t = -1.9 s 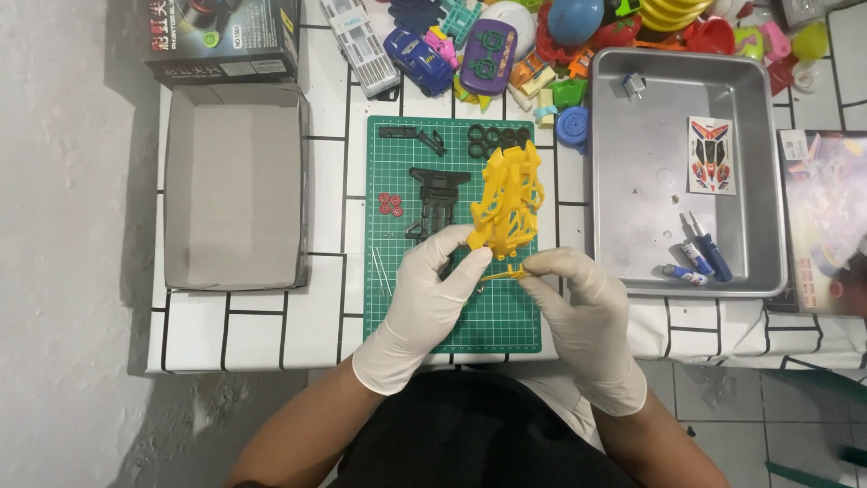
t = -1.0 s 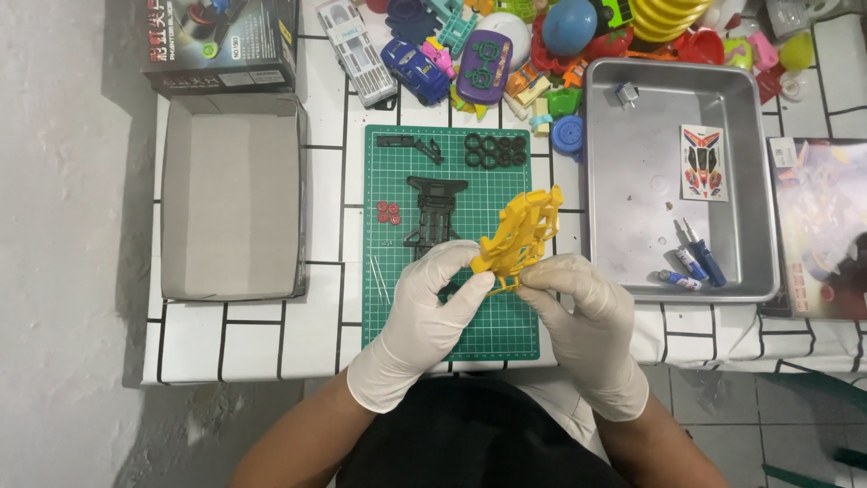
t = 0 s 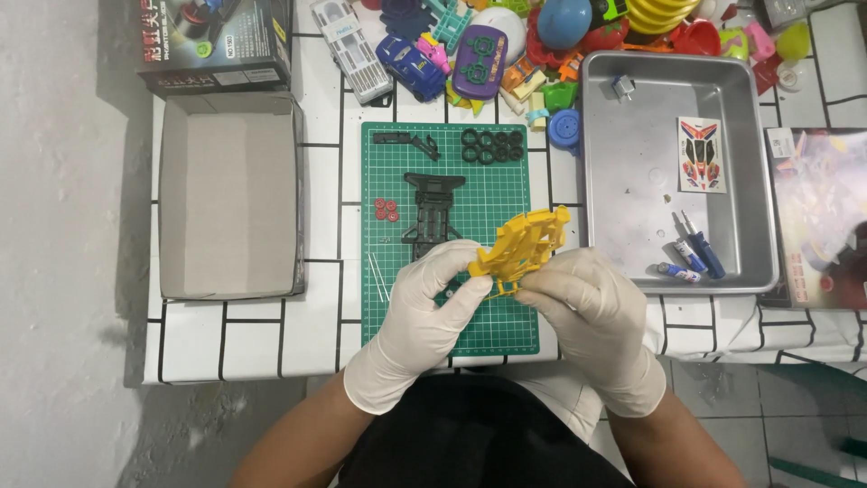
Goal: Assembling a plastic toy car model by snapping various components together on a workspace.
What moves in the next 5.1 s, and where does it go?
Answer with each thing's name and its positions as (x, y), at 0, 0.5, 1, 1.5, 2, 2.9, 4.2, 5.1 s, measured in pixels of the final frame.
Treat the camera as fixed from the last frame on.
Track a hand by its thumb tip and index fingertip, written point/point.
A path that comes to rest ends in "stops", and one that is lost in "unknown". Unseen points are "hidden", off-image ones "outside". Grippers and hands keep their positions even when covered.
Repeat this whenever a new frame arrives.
yellow toy car body shell: (522, 245) (522, 242) (524, 238) (518, 258) (507, 254) (535, 274) (504, 227) (488, 225)
small thin yellow plastic part: (504, 291) (506, 292) (512, 298) (518, 306) (520, 307) (530, 316) hidden hidden
left hand: (489, 278)/(493, 265) (492, 277)/(498, 269) (506, 288)/(504, 271) (508, 301)/(507, 277) (506, 303)/(510, 282) (517, 328)/(520, 287) (501, 289)/(472, 220) (403, 303)/(386, 264)
right hand: (518, 287)/(524, 280) (521, 283)/(529, 276) (531, 286)/(542, 280) (526, 304)/(540, 294) (514, 323)/(535, 292) (517, 316)/(550, 307) (501, 282)/(529, 230) (490, 268)/(501, 234)

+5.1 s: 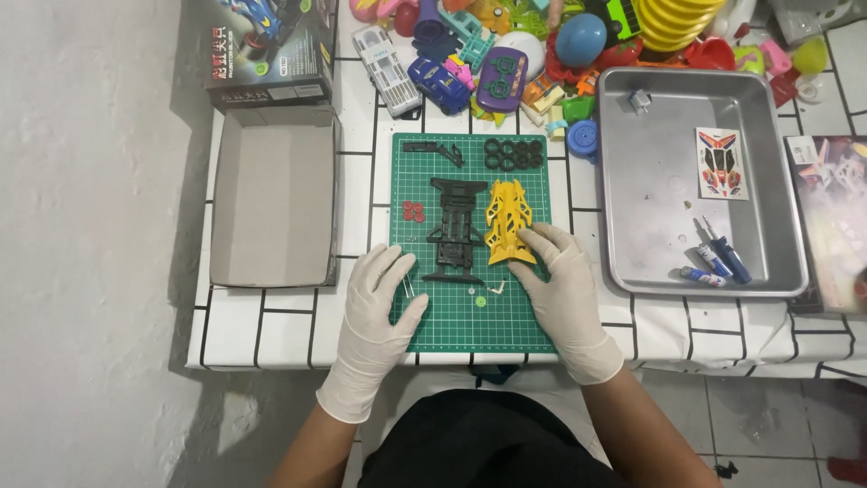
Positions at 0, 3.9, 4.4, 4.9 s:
left hand: (428, 293)/(412, 256) outside unknown
right hand: (511, 264)/(522, 232) (553, 287)/(555, 266) (556, 288)/(559, 265) (569, 299)/(572, 296)

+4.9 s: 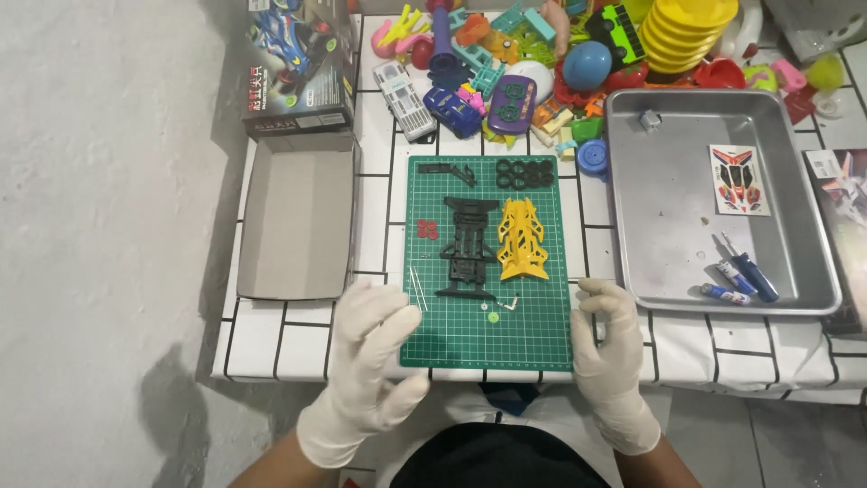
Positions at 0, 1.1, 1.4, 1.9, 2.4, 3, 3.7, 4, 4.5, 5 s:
small silver and blue motor: (649, 121) (654, 111) (654, 115) (650, 110) (650, 109) (591, 109) (519, 173) (529, 237) (527, 301) (535, 305)
left hand: (414, 387)/(411, 319) (431, 307)/(405, 261) (430, 306)/(405, 260) (428, 306)/(406, 262) (428, 305)/(406, 263) (427, 305)/(410, 266) (424, 302)/(417, 272) (450, 297)/(450, 274) (449, 294)/(452, 274) (447, 295)/(456, 280)
right hand: (582, 311)/(584, 308) (649, 127)/(678, 106) (656, 122)/(656, 121) (652, 127)/(658, 111) (653, 122)/(659, 108) (595, 134)/(597, 105) (523, 187)/(516, 168) (534, 248)/(523, 230) (527, 317)/(526, 292) (534, 317)/(529, 296)

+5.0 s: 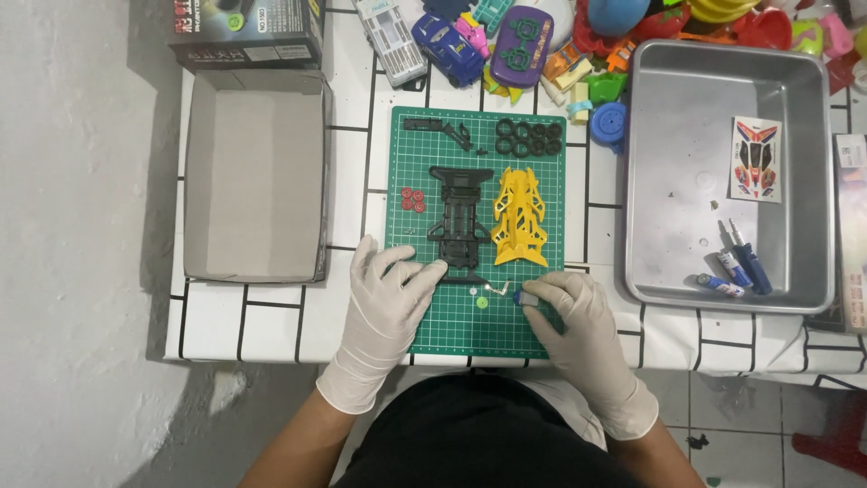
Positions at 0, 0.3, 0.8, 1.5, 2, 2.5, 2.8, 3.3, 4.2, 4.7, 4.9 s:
left hand: (432, 284)/(442, 268) (431, 283)/(441, 267) (430, 281)/(440, 266) (428, 279)/(441, 263) (430, 278)/(440, 262) (434, 281)/(440, 262) (429, 279)/(439, 260) (428, 280)/(440, 263) (445, 297)/(410, 229) (423, 352)/(408, 224) (440, 314)/(413, 233)
right hand: (525, 308)/(521, 286) (521, 312)/(527, 282) (524, 274)/(532, 220) (524, 272)/(524, 235) (518, 273)/(519, 234) (518, 274)/(521, 231) (520, 274)/(524, 232) (520, 273)/(523, 234) (562, 254)/(566, 255) (574, 269)/(574, 300) (561, 274)/(557, 289)

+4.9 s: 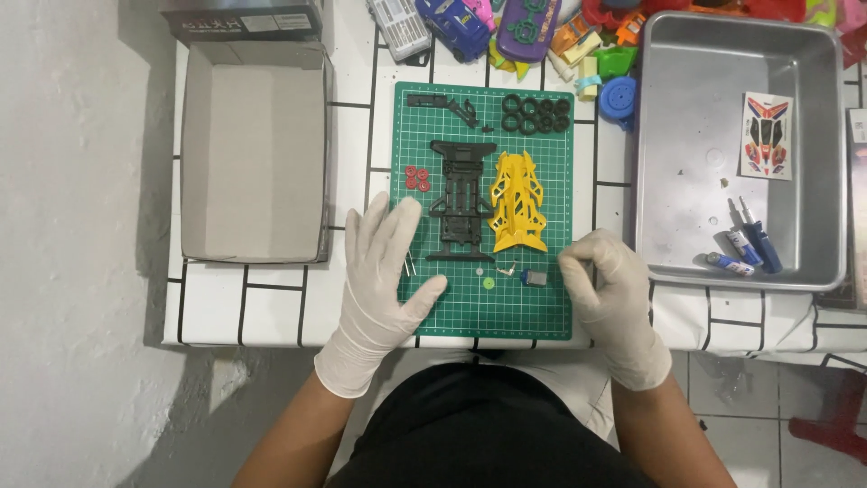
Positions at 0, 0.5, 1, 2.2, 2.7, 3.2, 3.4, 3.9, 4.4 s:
small silver and blue motor: (534, 278) (531, 276) (534, 284) (477, 279) (470, 289) (471, 287) (466, 288) hidden hidden
left hand: (448, 292)/(419, 209) (475, 287)/(483, 267) (466, 300)/(468, 282) (438, 281)/(447, 264) (468, 301)/(463, 269) (470, 296)/(467, 275) (473, 296)/(466, 276) (469, 294)/(466, 277) (466, 287)/(465, 274)
right hand: (570, 253)/(565, 268) (538, 280)/(536, 261) (531, 299)/(527, 269) (470, 289)/(474, 273) (471, 292)/(468, 279) (480, 288)/(478, 273) (467, 290)/(468, 280) (468, 290)/(466, 290) (470, 288)/(471, 299)

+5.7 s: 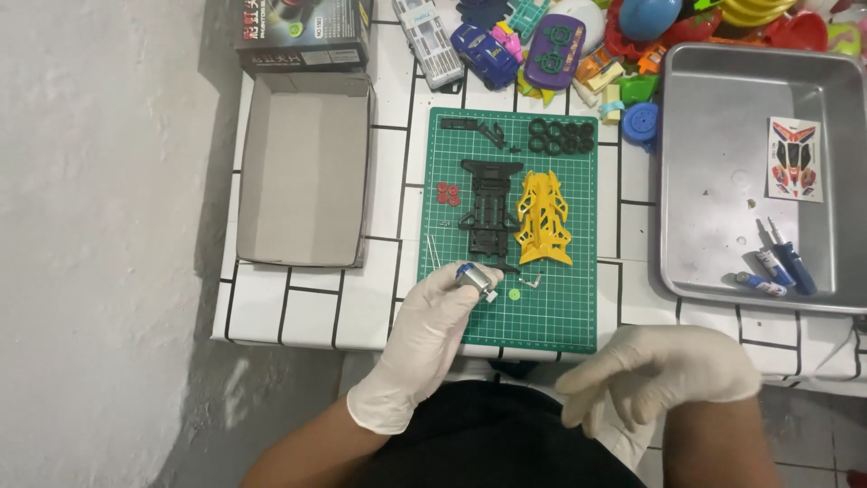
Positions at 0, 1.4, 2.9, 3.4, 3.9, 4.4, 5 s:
small silver and blue motor: (475, 279) (501, 288) (565, 290) stops
tiny white pinion gear: (490, 296) (520, 303) hidden hidden hidden hidden hidden
left hand: (477, 287)/(492, 273) (507, 300)/(508, 295) (454, 273)/(452, 258) (440, 263)/(435, 268) (437, 256)/(435, 261) stops
right hand: (637, 414)/(563, 391) (523, 313)/(526, 293) (575, 288)/(567, 274) (564, 288)/(555, 276) (546, 302)/(548, 277) (527, 306)/(545, 279) (533, 301)/(546, 277)

